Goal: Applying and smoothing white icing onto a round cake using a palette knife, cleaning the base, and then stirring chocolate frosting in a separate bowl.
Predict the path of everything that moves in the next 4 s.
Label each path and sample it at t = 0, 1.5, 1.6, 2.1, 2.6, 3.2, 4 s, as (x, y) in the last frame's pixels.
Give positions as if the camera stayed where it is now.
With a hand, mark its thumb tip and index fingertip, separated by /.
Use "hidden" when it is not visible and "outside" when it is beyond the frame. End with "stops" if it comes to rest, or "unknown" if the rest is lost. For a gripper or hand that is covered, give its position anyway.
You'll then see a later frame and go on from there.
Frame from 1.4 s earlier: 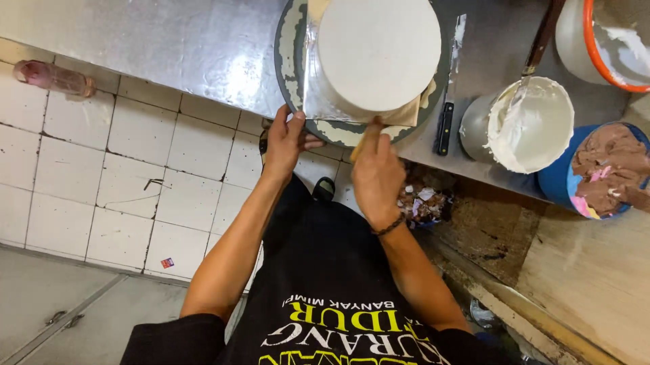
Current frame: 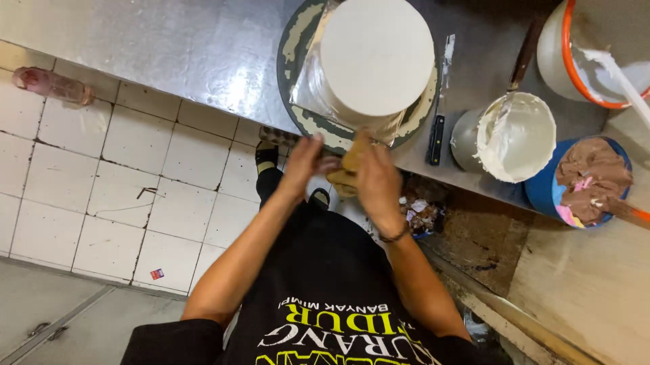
white iced cake on foil board: (374, 61) (382, 74) (382, 73) (378, 72) (377, 53) (371, 64) (380, 126)
grey cake turntable: (364, 71) (362, 84) (362, 82) (362, 86) (363, 49) stops
mustard brown cloth: (348, 170) (350, 180) (358, 169) (280, 138) (203, 108) outside outside
left hand: (320, 135)/(316, 131) (318, 134)/(311, 129) (325, 142)/(318, 133) (312, 142)/(315, 140) (201, 88)/(207, 96) (284, 66)/(282, 60) (307, 118)/(313, 92)
right hand: (361, 154)/(361, 134) (358, 161)/(370, 138) (360, 158)/(372, 134) (346, 167)/(348, 143) (427, 120)/(432, 106) (429, 82)/(435, 77) (411, 188)/(421, 137)

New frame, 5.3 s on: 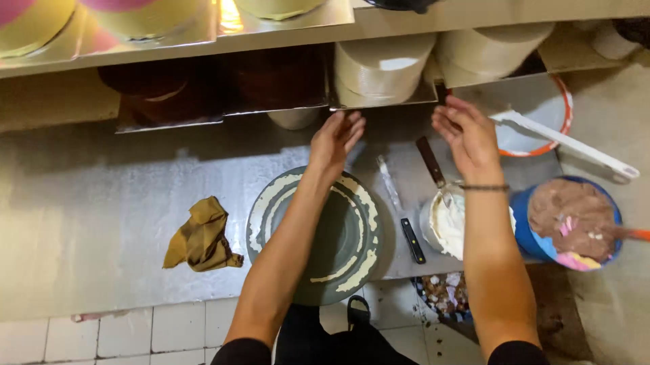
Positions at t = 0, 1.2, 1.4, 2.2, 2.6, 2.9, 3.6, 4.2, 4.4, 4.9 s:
white icing tub: (447, 221) (409, 154) (393, 128) (375, 110) stops
wooden-handled icing spatula: (439, 180) (378, 126) (375, 114) hidden hidden hidden hidden hidden hidden hidden
blue bowl of chocolate frosting: (567, 223) (567, 223) (567, 223) (567, 223) (567, 223) (558, 248) (486, 240) (450, 222) (456, 226) (466, 232)
orange-handled spatula: (632, 234) (632, 234) (632, 234) (632, 234) (632, 234) (632, 234) (632, 234) (487, 250) (470, 267) (475, 260)
left hand: (339, 115)/(342, 110) (240, 276)/(244, 265) (221, 287)/(224, 275) (353, 260)/(357, 247) (461, 230)/(460, 230) (508, 202)/(503, 204) (436, 186)/(437, 200) (385, 222)/(407, 250) (394, 223)/(417, 253) (404, 229)/(432, 256)
right hand: (451, 112)/(454, 100) (414, 203)/(425, 179) (402, 175)/(410, 151) (546, 291)/(548, 287) (623, 245)/(632, 234) (596, 310)/(588, 306) (507, 294)/(495, 290) (511, 258)/(511, 267) (497, 273)/(498, 283) (491, 270)/(500, 284)

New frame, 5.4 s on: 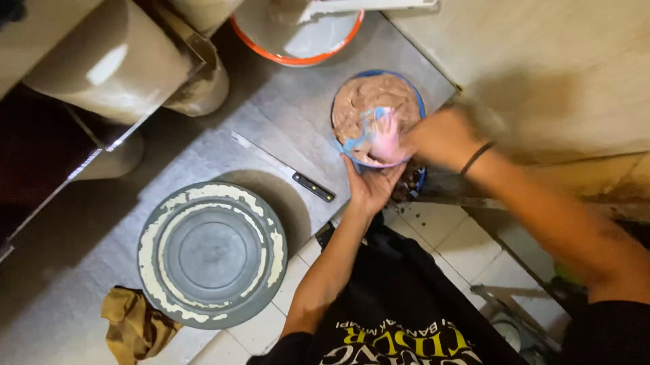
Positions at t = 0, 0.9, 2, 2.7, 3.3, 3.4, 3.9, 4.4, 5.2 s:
blue bowl of chocolate frosting: (378, 119) (374, 123) (369, 124) (358, 124) (360, 118) (363, 126) (369, 129) (365, 119) (358, 121)
orange-handled spatula: (400, 144) (404, 126) (409, 124) (390, 121) (388, 130) (378, 149) (381, 163) (373, 150) (385, 138)
left hand: (334, 153)/(377, 147) (332, 152)/(375, 145) (328, 158)/(368, 148) (326, 156)/(370, 148) (324, 154)/(360, 145) (326, 154)/(363, 145) (329, 156)/(366, 147) (323, 151)/(369, 148) (322, 157)/(362, 148)
right hand: (416, 134)/(430, 138) (408, 130)/(421, 129) (407, 131)/(422, 131) (397, 129)/(402, 132) (405, 118)/(422, 114) (399, 120)/(415, 115) (394, 148)/(403, 146) (387, 137)/(399, 144) (403, 117)/(420, 114)

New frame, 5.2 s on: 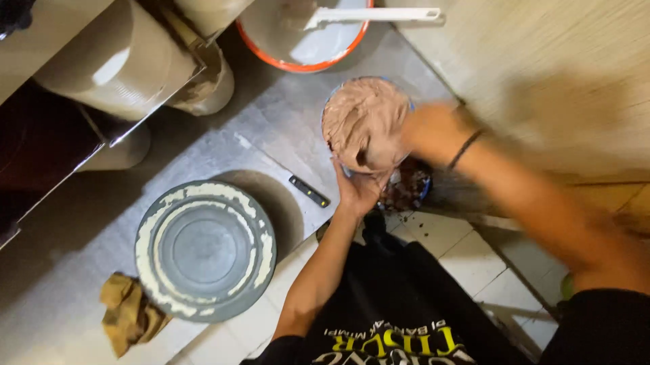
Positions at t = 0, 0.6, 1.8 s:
blue bowl of chocolate frosting: (368, 125) (378, 130) (378, 136)
orange-handled spatula: (394, 144) (378, 165) (407, 136)
right hand: (412, 123)/(430, 121) (391, 145)/(400, 151) (412, 137)/(425, 140)

